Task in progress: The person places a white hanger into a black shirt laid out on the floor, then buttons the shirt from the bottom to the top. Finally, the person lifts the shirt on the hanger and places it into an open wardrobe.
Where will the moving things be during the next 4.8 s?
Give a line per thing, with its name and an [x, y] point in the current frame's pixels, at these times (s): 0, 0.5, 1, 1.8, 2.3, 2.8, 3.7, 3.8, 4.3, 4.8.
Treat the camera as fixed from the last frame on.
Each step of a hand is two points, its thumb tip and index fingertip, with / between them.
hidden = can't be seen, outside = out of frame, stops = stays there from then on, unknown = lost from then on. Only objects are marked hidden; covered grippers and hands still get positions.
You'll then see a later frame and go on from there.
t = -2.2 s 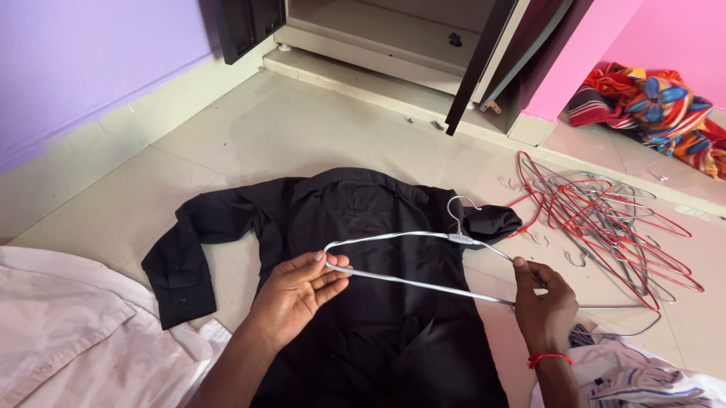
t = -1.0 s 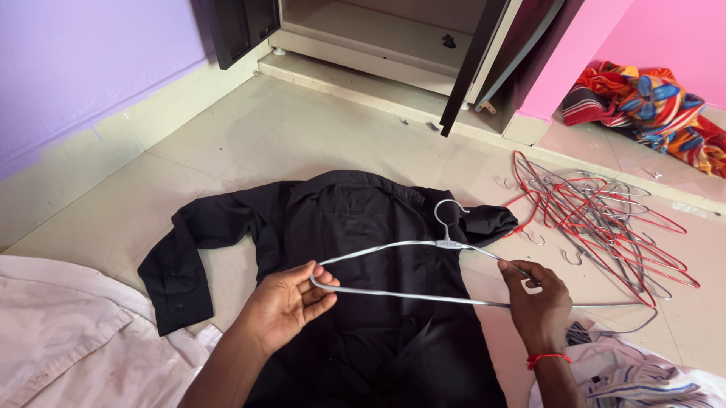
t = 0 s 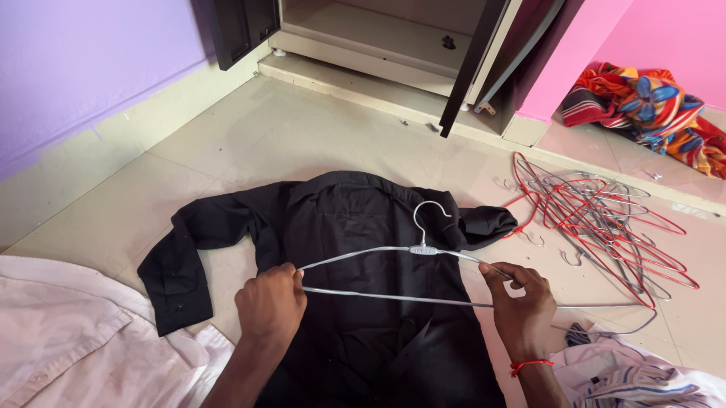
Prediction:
white wire hanger: [415, 270] [425, 271] [430, 277] [440, 263] [424, 261] [390, 261] [361, 261] [362, 261] [370, 273] [370, 278]
left hand: [299, 274]/[289, 285] [310, 274]/[308, 267] [329, 281]/[326, 278] [315, 259]/[335, 257] [311, 264]/[302, 273] [288, 232]/[293, 220] [354, 206]/[344, 192] [357, 206]/[349, 196] [364, 214]/[357, 203] [361, 215]/[359, 207]
right hand: [481, 268]/[492, 268] [495, 267]/[506, 267] [498, 268]/[509, 267] [513, 261]/[523, 262] [501, 262]/[507, 262] [452, 285]/[450, 284] [399, 251]/[399, 236] [399, 221]/[406, 203] [377, 207]/[386, 191] [383, 219]/[386, 200]

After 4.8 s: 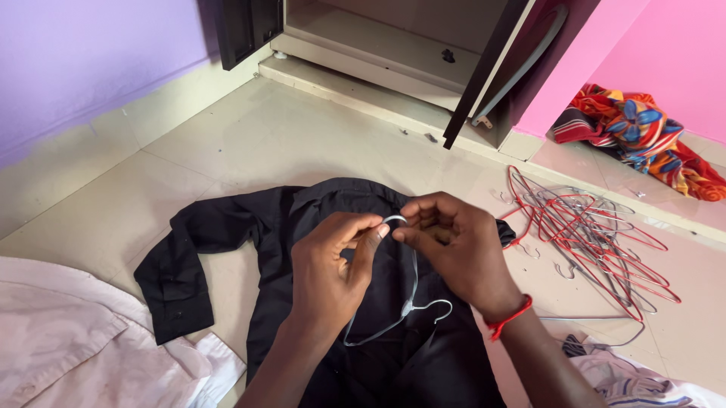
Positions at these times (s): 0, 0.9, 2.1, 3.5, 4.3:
white wire hanger: [389, 291] [384, 284] [378, 302] [381, 302] [377, 296]
left hand: [383, 228]/[381, 220] [395, 235]/[387, 223] [376, 221]/[364, 215] [382, 244]/[382, 234] [363, 228]/[363, 221]
right hand: [403, 232]/[405, 214] [403, 230]/[414, 222] [384, 235]/[388, 229] [394, 239]/[394, 230] [386, 246]/[385, 228]

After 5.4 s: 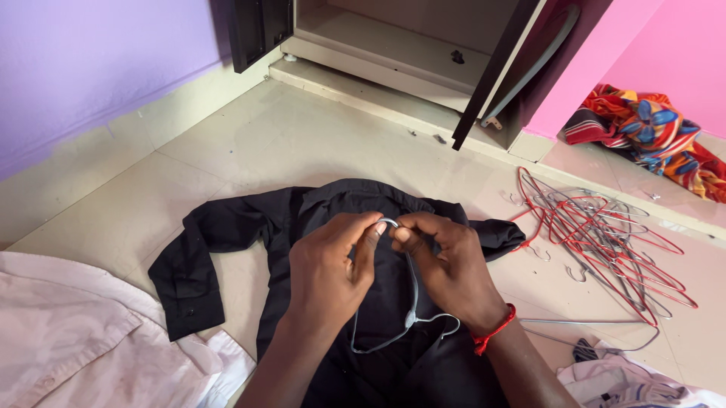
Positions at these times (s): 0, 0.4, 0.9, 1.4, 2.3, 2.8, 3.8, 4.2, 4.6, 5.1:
white wire hanger: [388, 299] [392, 297] [397, 299] [374, 283] [422, 290] [431, 310] [448, 313] [450, 307] stops
left hand: [380, 229]/[377, 218] [385, 240]/[380, 227] [395, 251]/[392, 244] [347, 227]/[336, 226] [347, 258]/[320, 209] [403, 294]/[401, 295] [396, 302]/[396, 298] [387, 289]/[385, 284] [386, 293]/[392, 290] [379, 285]/[376, 277]
right hand: [400, 236]/[394, 231] [409, 234]/[410, 222] [418, 234]/[423, 233] [402, 291]/[407, 282] [473, 294]/[470, 294] [450, 303]/[453, 296] [460, 299]/[463, 293] [465, 294]/[468, 289] [470, 290]/[472, 284] [469, 291]/[472, 285]

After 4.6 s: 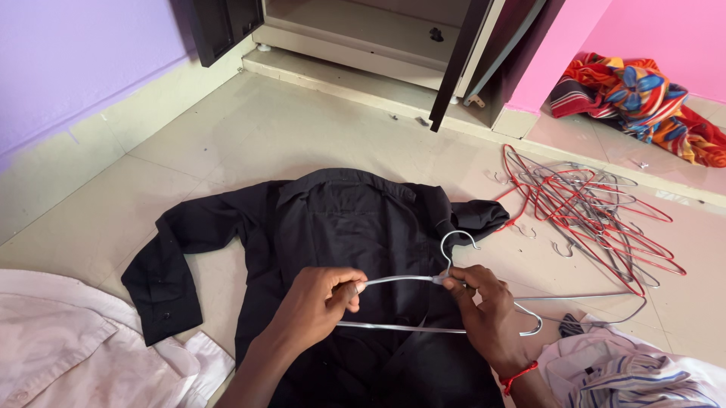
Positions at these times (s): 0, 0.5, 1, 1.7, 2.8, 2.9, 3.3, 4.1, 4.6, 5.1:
white wire hanger: [428, 298] [427, 295] [414, 263] [423, 247] [434, 249] [434, 249] [429, 250] [431, 245] stops
left hand: [358, 288]/[365, 284] [350, 281]/[347, 272] [319, 247]/[324, 248] [302, 240]/[297, 231] [300, 242]/[306, 230] [300, 243]/[305, 233] [297, 250]/[300, 249] [299, 235]/[305, 241] [301, 239]/[309, 241] [298, 233]/[313, 247]
right hand: [445, 280]/[448, 273] [446, 280]/[449, 273] [489, 264]/[492, 263] [508, 262]/[504, 269] [525, 260]/[523, 269] [526, 260]/[523, 267] [521, 261]/[519, 266] [524, 261]/[519, 266] [521, 263]/[516, 270] [524, 261]/[519, 264]

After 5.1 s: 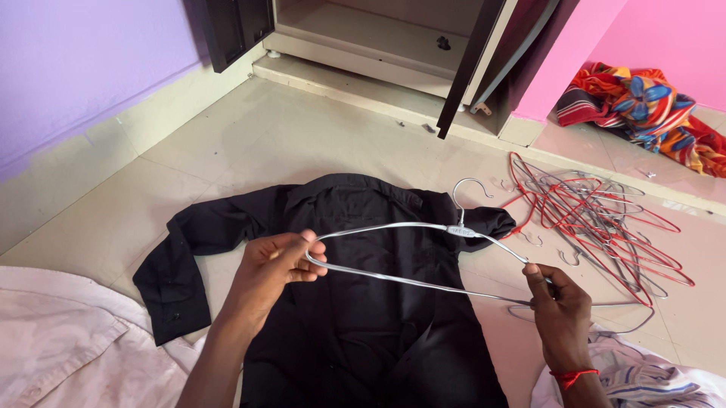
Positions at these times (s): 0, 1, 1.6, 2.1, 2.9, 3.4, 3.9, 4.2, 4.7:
white wire hanger: [442, 253] [430, 270] [401, 282] [397, 294] [393, 302] [376, 316] [368, 301] [372, 320] [369, 300]
left hand: [308, 236]/[321, 250] [341, 266]/[340, 261] [351, 266]/[353, 264] [344, 278]/[343, 269] [368, 285]/[369, 268] [347, 251]/[372, 273] [367, 278]/[354, 271] [370, 277]/[362, 304] [372, 279]/[365, 270]
right hand: [529, 269]/[524, 271] [522, 273]/[522, 275] [489, 276]/[491, 277] [492, 289]/[492, 293] [479, 286]/[481, 287] [459, 290]/[465, 287] [454, 293]/[458, 289] [455, 295]/[459, 285] [451, 295]/[450, 295]

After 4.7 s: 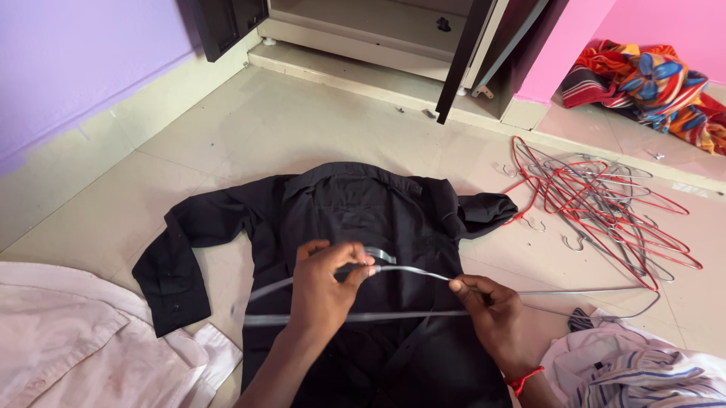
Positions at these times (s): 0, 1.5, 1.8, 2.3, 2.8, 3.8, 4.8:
white wire hanger: [370, 290] [360, 281] [362, 282] [360, 274] [363, 278] stops
left hand: [372, 269]/[364, 260] [361, 254]/[358, 252] [358, 253]/[344, 286] [362, 261]/[356, 262] [365, 264]/[362, 265] [362, 257]/[355, 263] [370, 269]/[361, 263]
right hand: [453, 284]/[453, 284] [478, 276]/[466, 274] [480, 275]/[470, 271] [482, 278]/[479, 267] [501, 268]/[488, 264] [512, 271]/[497, 270] [476, 280]/[481, 283]

